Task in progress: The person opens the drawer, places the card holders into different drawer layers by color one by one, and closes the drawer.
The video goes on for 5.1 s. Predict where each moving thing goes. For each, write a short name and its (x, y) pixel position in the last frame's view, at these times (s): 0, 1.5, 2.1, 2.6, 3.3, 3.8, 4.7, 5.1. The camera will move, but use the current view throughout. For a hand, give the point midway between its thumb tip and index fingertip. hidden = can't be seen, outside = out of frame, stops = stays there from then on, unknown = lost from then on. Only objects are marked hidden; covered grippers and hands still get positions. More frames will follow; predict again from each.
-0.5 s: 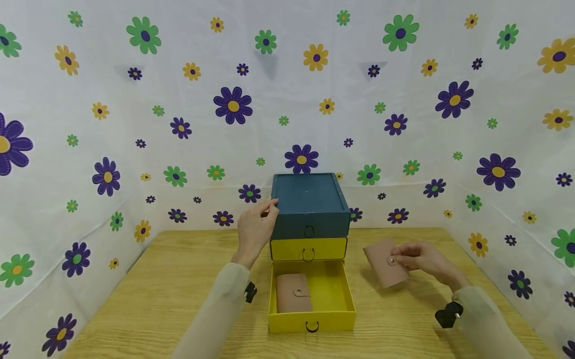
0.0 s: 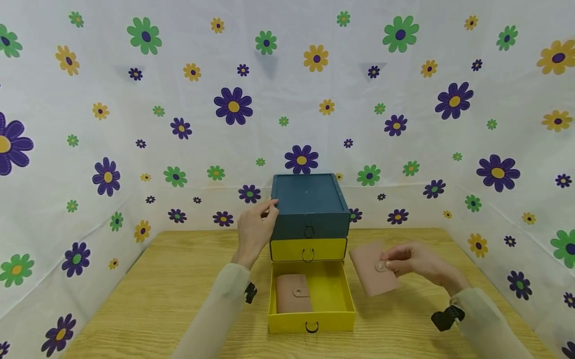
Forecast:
pink card holder: (374, 269) (314, 286) (325, 293) (326, 284) stops
yellow drawer with ring handle: (312, 300) (312, 300) (312, 300) (312, 300) (312, 300) (310, 301) (310, 293) (309, 287)
right hand: (369, 258) (314, 270) (317, 267) (309, 276) (297, 318) (300, 332) (304, 313) (299, 302)

